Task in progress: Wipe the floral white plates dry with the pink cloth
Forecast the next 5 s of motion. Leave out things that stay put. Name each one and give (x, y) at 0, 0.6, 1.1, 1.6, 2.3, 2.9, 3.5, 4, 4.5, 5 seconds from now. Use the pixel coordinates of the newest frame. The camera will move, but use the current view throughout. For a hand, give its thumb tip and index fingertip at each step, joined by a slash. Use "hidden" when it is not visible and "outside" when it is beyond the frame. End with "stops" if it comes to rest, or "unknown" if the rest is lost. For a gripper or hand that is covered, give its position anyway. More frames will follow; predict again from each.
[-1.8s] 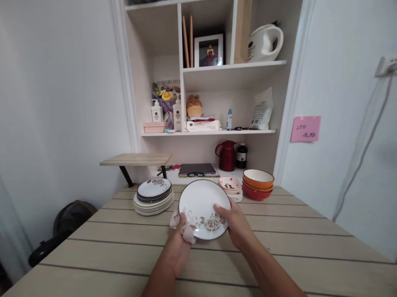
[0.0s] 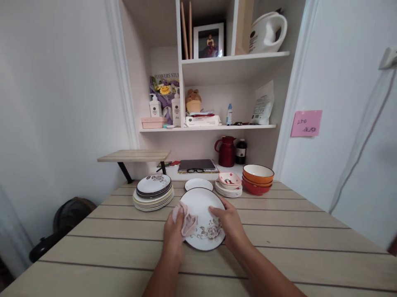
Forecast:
pink cloth: (185, 221) (187, 219) (180, 219) (185, 218) (187, 218) (187, 215) (184, 215) (182, 214) (184, 219) (186, 225)
left hand: (185, 209)/(185, 205) (185, 209)/(189, 204) (184, 208)/(181, 203) (190, 211)/(186, 203) (188, 208)/(190, 202) (188, 208)/(191, 202) (187, 208)/(185, 201) (183, 209)/(165, 197) unknown
right hand: (209, 208)/(209, 196) (213, 206)/(218, 193) (211, 201)/(207, 195) (210, 204)/(207, 203) (214, 197)/(210, 194) (216, 199)/(214, 194) (212, 201)/(208, 193) (213, 200)/(209, 196) (210, 203)/(205, 197) (213, 199)/(211, 195)

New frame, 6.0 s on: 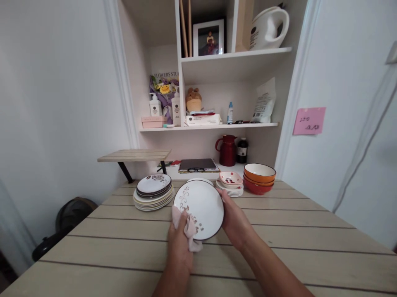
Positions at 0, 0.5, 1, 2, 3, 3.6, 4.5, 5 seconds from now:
white floral plate with dark rim: (198, 210) (191, 211) (192, 211) (206, 225) (201, 215) (209, 226) (202, 219) (198, 215)
left hand: (188, 211)/(185, 207) (182, 213)/(178, 210) (183, 213)/(179, 209) (191, 211)/(192, 210) (190, 212)/(187, 207) (193, 213)/(194, 209) (187, 210)/(191, 207) (185, 211)/(185, 207)
right hand: (221, 191)/(211, 188) (208, 217)/(203, 202) (208, 219)/(204, 205) (209, 203)/(206, 198) (211, 200)/(211, 196) (217, 204)/(212, 194) (211, 201)/(211, 193) (211, 199)/(210, 194)

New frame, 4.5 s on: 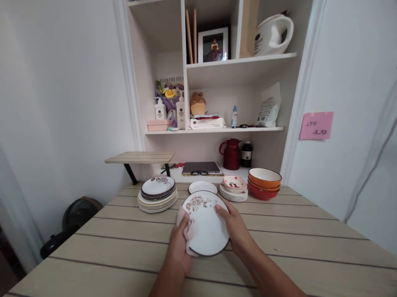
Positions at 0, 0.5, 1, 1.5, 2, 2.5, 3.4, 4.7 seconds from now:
white floral plate with dark rim: (205, 223) (202, 219) (214, 232) (221, 246) (211, 237) (207, 224) (221, 244) (209, 224)
pink cloth: (188, 228) (189, 231) (191, 230) (196, 232) (189, 227) (189, 228) (197, 230) (190, 224)
left hand: (191, 213)/(195, 211) (189, 213)/(189, 210) (197, 216)/(199, 213) (203, 220)/(205, 219) (195, 215)/(197, 214) (193, 214)/(196, 213) (205, 221)/(205, 218) (195, 213)/(197, 212)
right hand: (215, 205)/(215, 197) (215, 203)/(214, 198) (224, 198)/(214, 196) (220, 218)/(213, 207) (214, 211)/(211, 204) (217, 206)/(217, 196) (222, 209)/(216, 200) (219, 204)/(217, 194)

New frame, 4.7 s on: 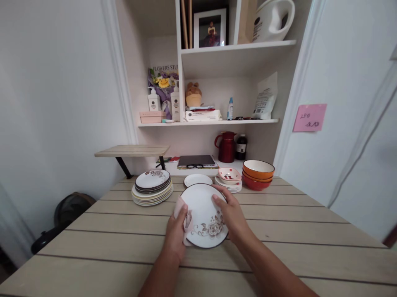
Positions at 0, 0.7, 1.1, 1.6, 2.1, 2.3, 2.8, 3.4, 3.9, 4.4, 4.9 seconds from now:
white floral plate with dark rim: (204, 215) (202, 210) (200, 214) (214, 231) (213, 233) (212, 233) (212, 232) (209, 233) (207, 228) (205, 216) (205, 207)
left hand: (190, 205)/(192, 204) (188, 205)/(191, 203) (186, 205)/(187, 203) (197, 210)/(198, 209) (199, 212)/(200, 212) (199, 212)/(199, 212) (199, 212)/(199, 212) (197, 211)/(197, 212) (193, 207)/(194, 207) (192, 206)/(192, 206) (193, 205)/(194, 202)
right hand: (214, 196)/(212, 186) (217, 197)/(218, 190) (217, 189)/(209, 190) (216, 204)/(210, 193) (212, 205)/(208, 197) (211, 205)/(207, 197) (210, 205)/(207, 197) (209, 205)/(206, 198) (209, 202)/(208, 195) (214, 197)/(213, 192) (218, 194)/(220, 189)

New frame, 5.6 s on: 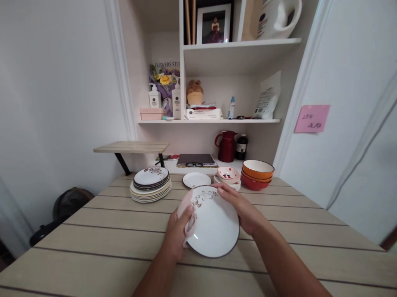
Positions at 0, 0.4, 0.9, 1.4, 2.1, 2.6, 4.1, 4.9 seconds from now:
white floral plate with dark rim: (211, 221) (212, 223) (204, 208) (203, 213) (206, 222) (202, 212) (213, 230) (202, 201)
left hand: (194, 206)/(196, 205) (197, 208)/(198, 205) (193, 204)/(195, 201) (189, 204)/(189, 201) (192, 206)/(193, 203) (190, 205)/(189, 202) (200, 212)/(201, 212) (192, 203)/(196, 203)
right hand: (218, 190)/(212, 188) (214, 196)/(209, 190) (215, 190)/(216, 186) (218, 186)/(212, 189) (209, 197)/(207, 193) (212, 194)/(212, 189) (213, 201)/(210, 196) (216, 192)/(220, 184)

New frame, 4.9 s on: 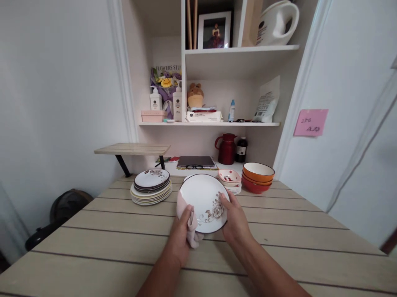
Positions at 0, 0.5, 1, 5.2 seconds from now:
white floral plate with dark rim: (203, 204) (203, 206) (211, 216) (200, 186)
pink cloth: (189, 220) (187, 218) hidden (181, 220)
right hand: (218, 194)/(222, 187) (228, 184)/(210, 188) (219, 196)/(213, 193) (208, 186)/(210, 191)

